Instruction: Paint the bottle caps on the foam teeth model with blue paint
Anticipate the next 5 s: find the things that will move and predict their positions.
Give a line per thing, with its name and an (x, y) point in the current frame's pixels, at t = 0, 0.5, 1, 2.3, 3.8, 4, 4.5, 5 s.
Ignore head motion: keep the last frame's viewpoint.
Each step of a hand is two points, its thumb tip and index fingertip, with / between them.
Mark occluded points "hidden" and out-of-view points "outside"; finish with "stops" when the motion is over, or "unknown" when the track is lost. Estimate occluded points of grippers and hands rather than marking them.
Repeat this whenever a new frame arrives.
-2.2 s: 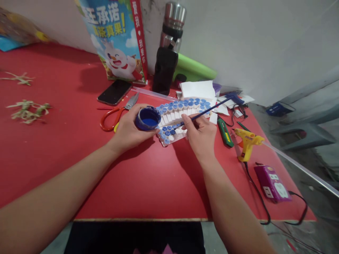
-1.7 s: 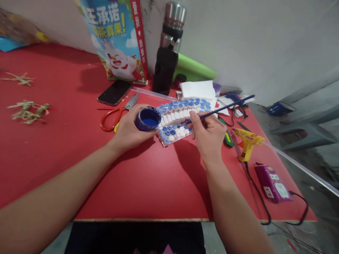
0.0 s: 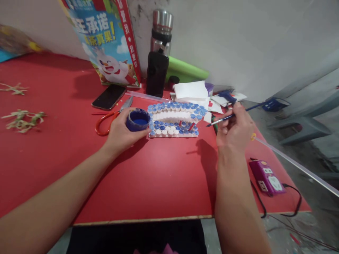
small jar of blue paint: (138, 121) (150, 133) (152, 136) (151, 135) (144, 127) stops
thin blue paintbrush: (236, 114) (213, 114) (200, 117) (200, 114) (194, 118) stops
left hand: (152, 129)/(141, 114) (158, 143)/(154, 124) (156, 146)/(159, 127) (156, 143)/(157, 126) (154, 135)/(148, 118) stops
right hand: (236, 100)/(226, 115) (200, 109)/(192, 112) (173, 123)/(169, 127) (180, 116)/(178, 125) (177, 119)/(176, 124) stops

